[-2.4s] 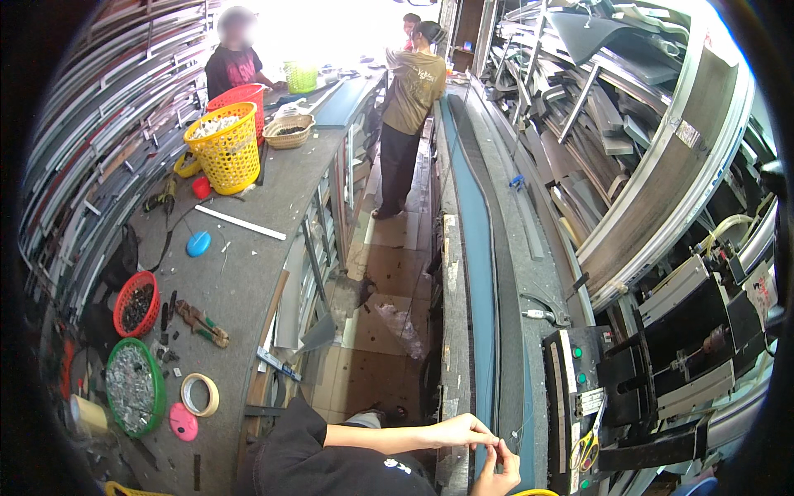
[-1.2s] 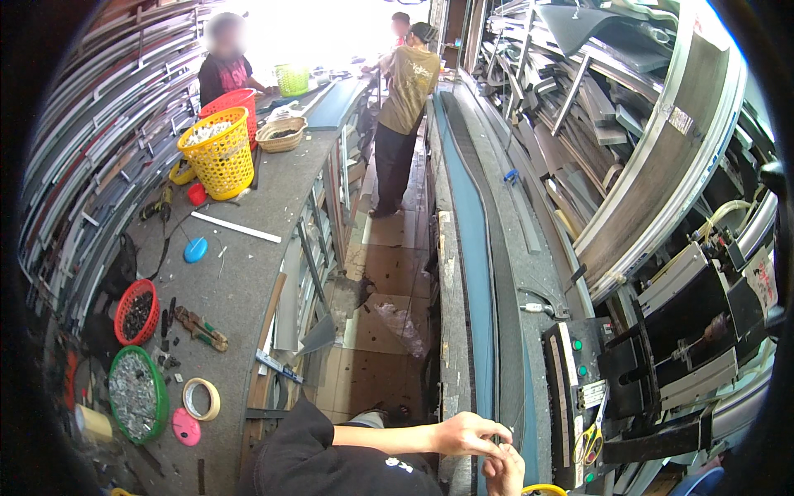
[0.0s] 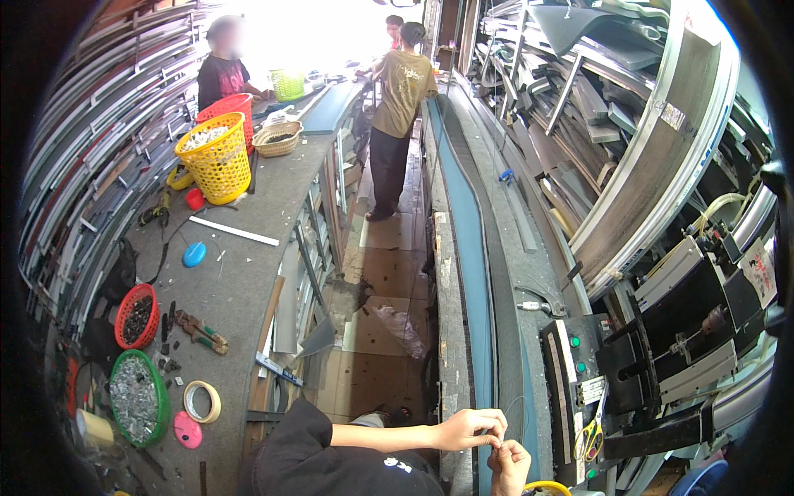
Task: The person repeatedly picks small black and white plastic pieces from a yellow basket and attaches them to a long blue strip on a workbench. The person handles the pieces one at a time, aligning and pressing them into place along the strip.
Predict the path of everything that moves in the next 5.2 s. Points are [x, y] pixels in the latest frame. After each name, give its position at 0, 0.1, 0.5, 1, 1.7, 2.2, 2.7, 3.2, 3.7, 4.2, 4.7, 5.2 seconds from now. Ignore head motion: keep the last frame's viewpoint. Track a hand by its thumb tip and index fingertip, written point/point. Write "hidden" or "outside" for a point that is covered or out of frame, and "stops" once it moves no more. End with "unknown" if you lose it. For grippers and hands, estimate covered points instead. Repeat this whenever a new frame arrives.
thin grey cord: [514, 402] [515, 402] [513, 405] [513, 405] [512, 411] [509, 411] [524, 428] [501, 418] [440, 310] [426, 374] [373, 387] [347, 334]
small black plastic clip: [496, 446] [497, 447] [494, 444] [496, 445] hidden hidden hidden [501, 428] [489, 442] [486, 446] [483, 450] [503, 445]
left hand: [498, 445]/[495, 439] [500, 444]/[495, 438] [502, 438]/[496, 439] [502, 428]/[504, 432] [501, 445]/[514, 440] [495, 428]/[499, 431] [522, 422]/[525, 423] [473, 442]/[469, 419] [508, 391]/[496, 386] [452, 411]/[440, 407] [314, 352]/[318, 355] [263, 237]/[270, 262]
right hand: [503, 442]/[497, 452] [504, 440]/[496, 450] [501, 440]/[495, 442] [502, 441]/[497, 440] [506, 441]/[500, 440] [496, 437]/[492, 444] [526, 440]/[522, 445] [504, 436]/[520, 427] [483, 445]/[489, 440] [444, 434]/[441, 431] [489, 453]/[486, 453] [507, 450]/[507, 447]

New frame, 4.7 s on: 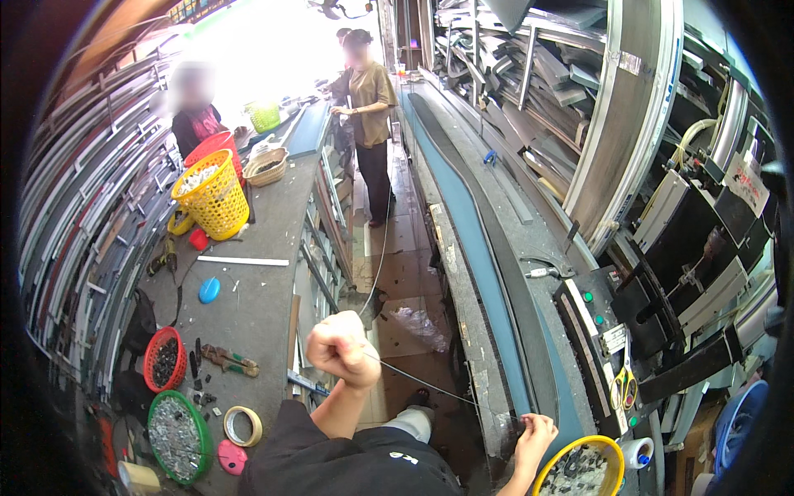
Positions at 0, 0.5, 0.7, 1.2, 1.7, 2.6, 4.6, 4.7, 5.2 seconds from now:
thin grey cord: [403, 373] [369, 329] [362, 318] [372, 285] [413, 268] [498, 426] [509, 428] stops
small black plastic clip: [522, 419] [540, 409] [537, 403] [533, 408] [534, 406] [536, 419] hidden hidden hidden
left hand: [342, 337]/[346, 343] [276, 250]/[286, 272] [263, 235]/[277, 252] [290, 192]/[298, 212] [381, 198]/[379, 196] [523, 412]/[537, 412] [535, 418]/[539, 409] stops
right hand: [529, 421]/[526, 421] [546, 414]/[545, 412] [540, 409]/[542, 405] [534, 414]/[539, 408] [537, 402]/[542, 408] [535, 422]/[537, 427] [547, 426]/[540, 425] stops

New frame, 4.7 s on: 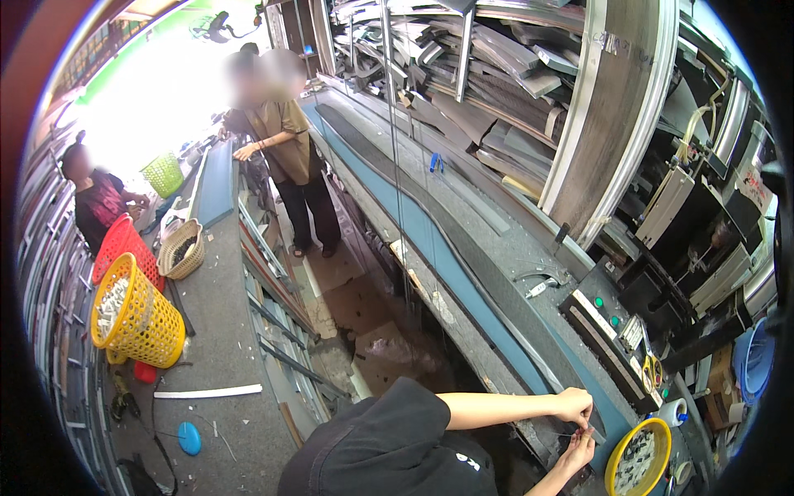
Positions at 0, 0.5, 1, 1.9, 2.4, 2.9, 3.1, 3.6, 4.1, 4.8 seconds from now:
long dark pleated mesh strip: [466, 254] [466, 252] [468, 253] [496, 307] [495, 308] [499, 307] [502, 306] [508, 310] stops
thin grey cord: [558, 443] [556, 436] [549, 429] [577, 427] [576, 430] [563, 430] [565, 430] [565, 445] [592, 456] [589, 439]
left hand: [581, 429]/[580, 419] [577, 428]/[577, 422] [575, 431]/[576, 423] [568, 427]/[568, 420] [567, 429]/[569, 420] [569, 423]/[573, 418] [573, 421]/[577, 418] [595, 398]/[596, 391] [597, 391]/[599, 385] [590, 401]/[607, 394]
right hand: [594, 427]/[583, 430] [591, 430]/[583, 429] [591, 429]/[584, 432] [569, 431]/[569, 426] [570, 430]/[570, 425] [577, 420]/[576, 422] [579, 423]/[573, 425] [542, 452]/[534, 446] [585, 441]/[583, 436] [603, 405]/[601, 406]

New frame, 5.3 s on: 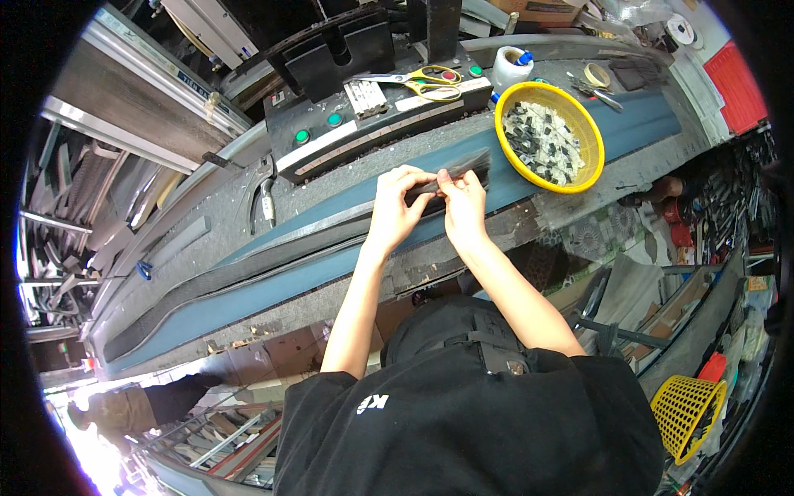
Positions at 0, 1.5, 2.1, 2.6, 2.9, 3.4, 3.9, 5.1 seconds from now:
yellow round basket of plastic pieces: [550, 138] [550, 141] [556, 144] [520, 147] [297, 167] [202, 198] [218, 206] [184, 241]
thin grey cord: [447, 270] [467, 231] [453, 280] [307, 371] [320, 337] [338, 292] [338, 292] hidden
left hand: [434, 197]/[433, 180] [476, 242]/[467, 245] [458, 317]/[444, 314] [362, 351]/[368, 342] [330, 373]/[334, 369] [330, 388]/[332, 381] [189, 333]/[184, 328] [184, 336]/[172, 323]
right hand: [442, 171]/[446, 171] [598, 137]/[610, 131] [579, 119]/[576, 120] [532, 101]/[523, 102] [320, 145]/[321, 141] [215, 197]/[217, 185] [228, 202]/[239, 192] [196, 284]/[203, 281]

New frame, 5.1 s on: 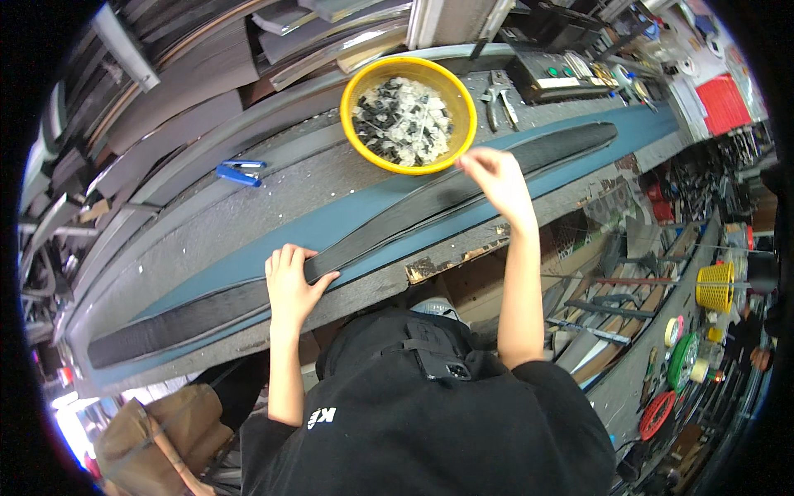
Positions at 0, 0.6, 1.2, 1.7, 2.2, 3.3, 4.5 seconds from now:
long metal needle: hidden hidden [421, 125] [522, 162] [497, 205] [493, 232] [488, 217]
left hand: [334, 275]/[312, 254] [431, 224]/[417, 200] [467, 204]/[449, 182] [468, 199]/[450, 182] [466, 199]/[447, 182] [463, 202]/[450, 188] [470, 218]/[459, 196]
right hand: [462, 163]/[459, 164] [398, 129]/[422, 123] [403, 125]/[406, 128] [505, 183]/[492, 193] [497, 225]/[494, 229] [474, 231]/[468, 233] [471, 214]/[470, 216]

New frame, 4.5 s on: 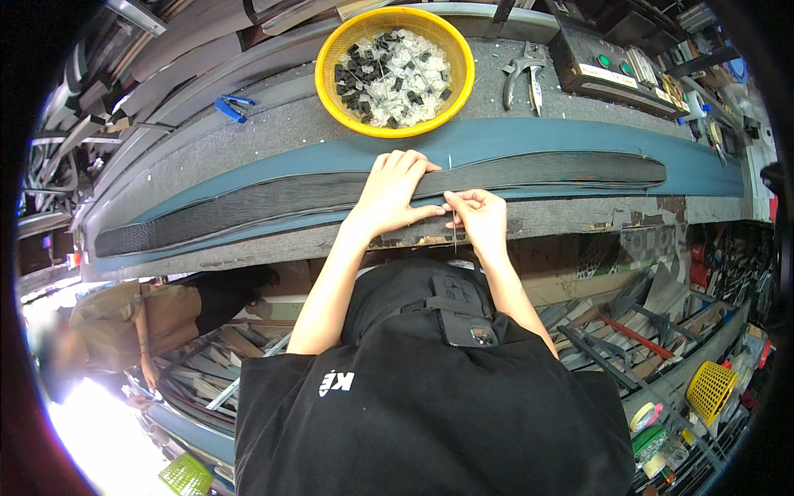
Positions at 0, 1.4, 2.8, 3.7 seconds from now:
yellow round basket of plastic pieces: [395, 72] [307, 77] [246, 107] [246, 107]
long dark pleated mesh strip: [360, 191] [364, 171] stops
thin grey cord: hidden [579, 314] [394, 341] [473, 292]
long metal needle: [453, 205] [449, 175] stops
left hand: [439, 199]/[435, 171] [272, 153]/[282, 146] [318, 275]/[310, 283] [327, 274]/[334, 282]
right hand: [447, 195]/[449, 198] [494, 299]/[495, 306] [508, 428]/[515, 425] [320, 297]/[332, 253]

